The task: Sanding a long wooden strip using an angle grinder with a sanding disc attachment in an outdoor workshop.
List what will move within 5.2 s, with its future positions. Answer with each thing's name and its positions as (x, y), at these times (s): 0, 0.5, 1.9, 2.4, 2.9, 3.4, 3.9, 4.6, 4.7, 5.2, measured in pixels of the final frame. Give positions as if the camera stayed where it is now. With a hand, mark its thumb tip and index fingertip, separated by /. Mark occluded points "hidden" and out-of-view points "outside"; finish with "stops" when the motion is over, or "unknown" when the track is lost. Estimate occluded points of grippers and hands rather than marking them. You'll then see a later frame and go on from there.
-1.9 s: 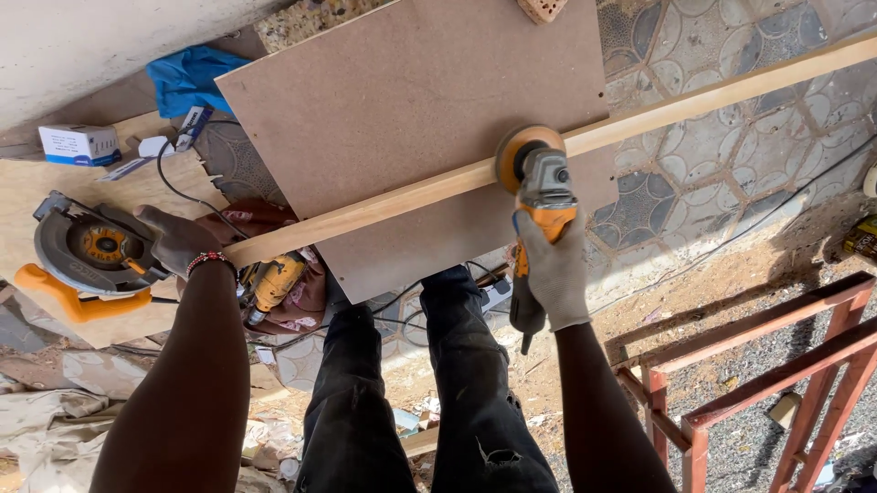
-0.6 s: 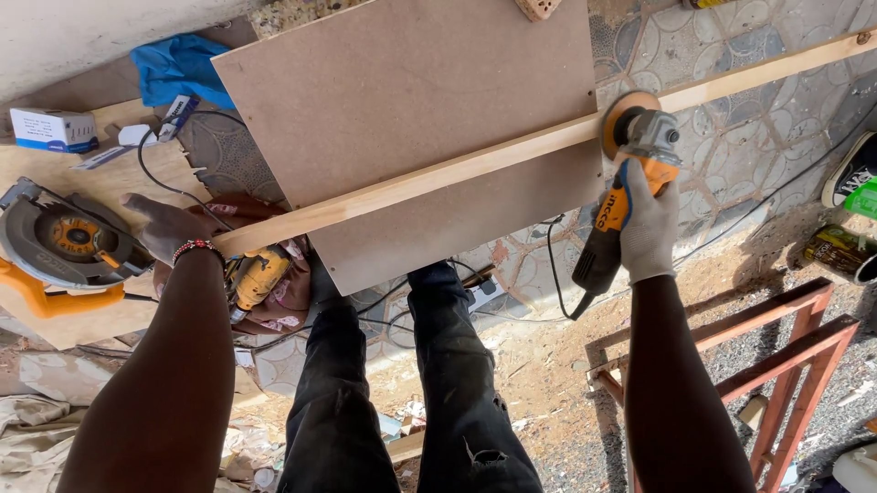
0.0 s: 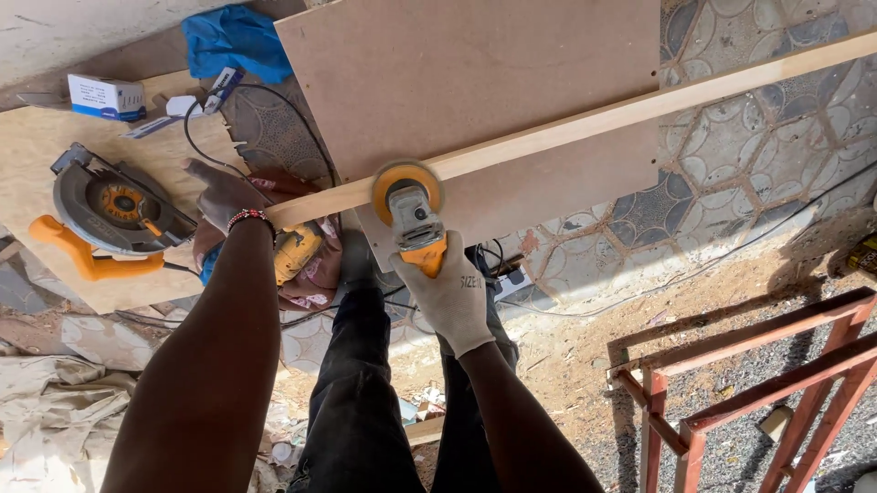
orange and grey angle grinder with sanding disc: (423, 249) (715, 172) (664, 190) (396, 272) (455, 242) (505, 240) (441, 280) (619, 335) (619, 341) (669, 373)
long pale wooden strip: (617, 116) (643, 113) (604, 129) (593, 123) (582, 112) (583, 112) (587, 111) (662, 80) (640, 85) (579, 86)
left hand: (191, 159)/(232, 188) (177, 172)/(202, 203) (182, 182)/(221, 210) (193, 163)/(227, 186) (200, 180)/(253, 195) (210, 183)/(258, 199) (224, 173)/(268, 202) (357, 229)/(370, 196) (381, 214)/(389, 165) (553, 113)/(555, 73)
right hand: (391, 258)/(430, 253) (719, 136)/(720, 143) (654, 174)/(667, 178) (364, 282)/(403, 270) (425, 238)/(454, 235) (479, 232)/(502, 223) (409, 292)/(442, 274) (612, 335)/(625, 325) (611, 335)/(624, 323) (664, 362)/(671, 348)

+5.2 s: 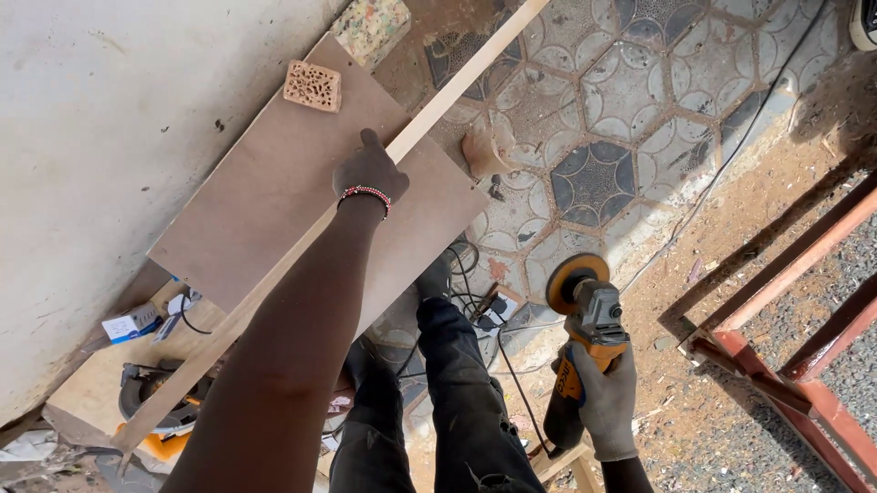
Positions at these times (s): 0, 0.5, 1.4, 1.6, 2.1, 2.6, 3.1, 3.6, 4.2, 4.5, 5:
orange and grey angle grinder with sanding disc: (589, 356) (597, 405) outside outside (568, 468) (443, 435) (422, 419) (467, 377) (541, 374) (522, 356) (506, 239)
long pale wooden strip: (397, 148) (476, 175) outside outside (208, 425) (258, 342) (282, 311) (308, 294) (327, 258) (290, 292) (261, 312)
left hand: (389, 178)/(373, 151) (434, 257)/(407, 273) unknown
right hand: (577, 348)/(586, 329) (594, 396)/(605, 377) outside/(622, 481) outside/(626, 478) (567, 465)/(572, 440) (436, 433)/(442, 413) (416, 415)/(422, 401) (464, 375)/(467, 351) (548, 379)/(535, 355) (526, 358)/(514, 332) (490, 221)/(508, 218)

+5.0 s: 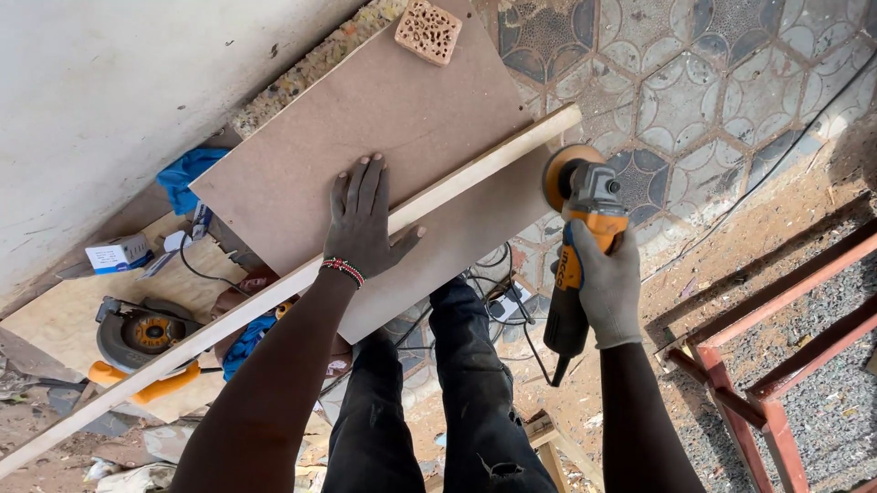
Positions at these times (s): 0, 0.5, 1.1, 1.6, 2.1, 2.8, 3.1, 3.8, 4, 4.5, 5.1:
orange and grey angle grinder with sanding disc: (585, 244) (509, 238) (569, 197) (567, 194) (497, 235) (500, 242) (581, 187) (550, 207) (572, 194) (530, 226) (471, 276)
long pale wooden strip: (302, 278) (302, 276) (313, 270) (312, 269) (317, 266) (317, 264) (317, 266) (314, 268) (316, 265) (311, 267) (296, 277)
left hand: (424, 227)/(387, 167) (329, 182)/(307, 156) stops
right hand: (575, 223)/(588, 222) (482, 237)/(509, 232) (551, 186)/(570, 187) (547, 183)/(565, 178) (471, 236)/(502, 227) (476, 248)/(501, 235) (565, 175)/(581, 173) (513, 188)/(535, 180) (548, 187)/(570, 178) (502, 224)/(524, 216) (449, 287)/(478, 273)

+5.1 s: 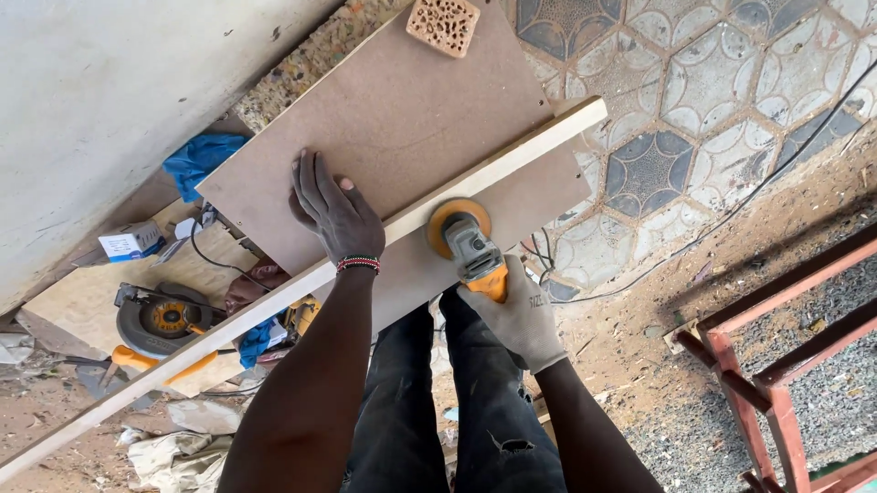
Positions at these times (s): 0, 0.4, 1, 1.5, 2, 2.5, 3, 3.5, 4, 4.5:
orange and grey angle grinder with sanding disc: (485, 281) (586, 291) (587, 313) (591, 281) (595, 231) (506, 266) (599, 214) (541, 251) (505, 266) (559, 231)
long pale wooden strip: (308, 281) (307, 286) (319, 279) (327, 289) (330, 288) (326, 291) stops
left hand: (345, 182)/(321, 156) (398, 195)/(372, 170) (413, 220)/(418, 191) (425, 226)/(417, 199) (397, 211)/(383, 181) (346, 200)/(327, 173) stops
right hand: (462, 293)/(492, 276) (575, 285)/(590, 272) (575, 308)/(586, 294) (584, 275)/(593, 262) (585, 216)/(595, 212) (480, 267)/(507, 254) (581, 202)/(599, 196) (506, 251)/(529, 240) (483, 278)/(510, 250) (530, 224)/(549, 213)

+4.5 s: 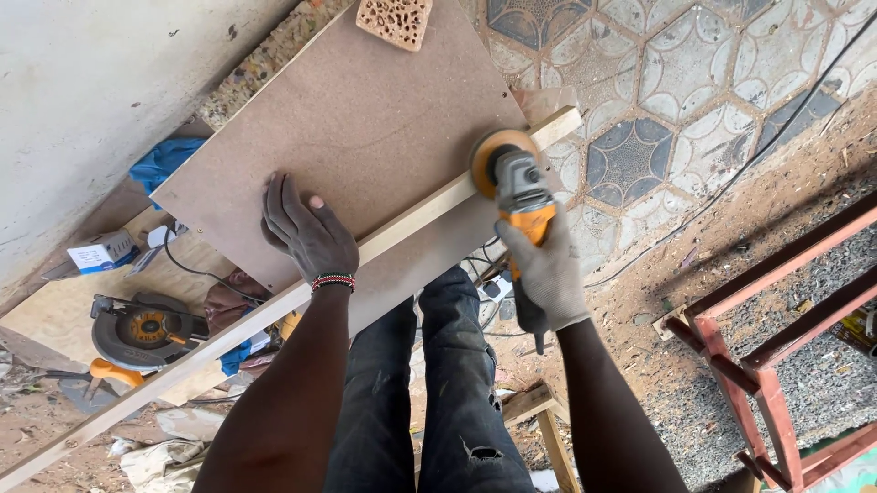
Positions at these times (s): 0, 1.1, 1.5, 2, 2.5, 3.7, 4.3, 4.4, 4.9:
orange and grey angle grinder with sanding disc: (529, 226) (487, 267) (570, 210) (557, 199) (505, 243) (577, 209) (517, 247) (552, 231) (574, 227)
right hand: (498, 221)/(519, 208) (457, 277)/(484, 260) (544, 208)/(561, 196) (533, 197)/(559, 186) (475, 248)/(497, 232) (561, 198)/(575, 186) (482, 243)/(507, 229) (523, 225)/(547, 210) (553, 227)/(573, 211)

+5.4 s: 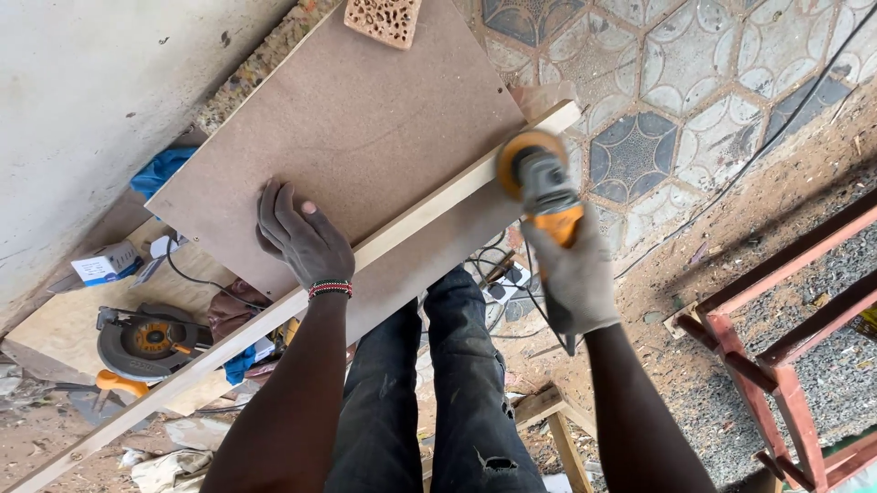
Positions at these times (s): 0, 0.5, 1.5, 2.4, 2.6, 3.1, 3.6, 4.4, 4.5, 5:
orange and grey angle grinder with sanding disc: (555, 226) (607, 214) (575, 206) (629, 322) (675, 310) (788, 414) (713, 439) (674, 429) (668, 434) (665, 435)
long pale wooden strip: (290, 303) (295, 294) (292, 297) (325, 316) (298, 296) (298, 296) (298, 296) (313, 293) (321, 285) (336, 282)
left hand: (305, 203)/(292, 184) (317, 186)/(286, 180) (313, 180)/(281, 174) (217, 322)/(213, 296) (193, 447)/(171, 439) (237, 476)/(215, 469) (310, 492)/(295, 482) (262, 346)/(237, 301) (274, 335)/(251, 292) (280, 322)/(259, 315)
right hand: (521, 222)/(548, 215) (597, 200)/(607, 194) (559, 198)/(583, 190) (610, 321)/(639, 310) (671, 291)/(689, 284) (809, 394)/(838, 383) (751, 434)/(749, 407) (717, 409)/(686, 402) (712, 417)/(686, 410) (705, 426)/(676, 416)

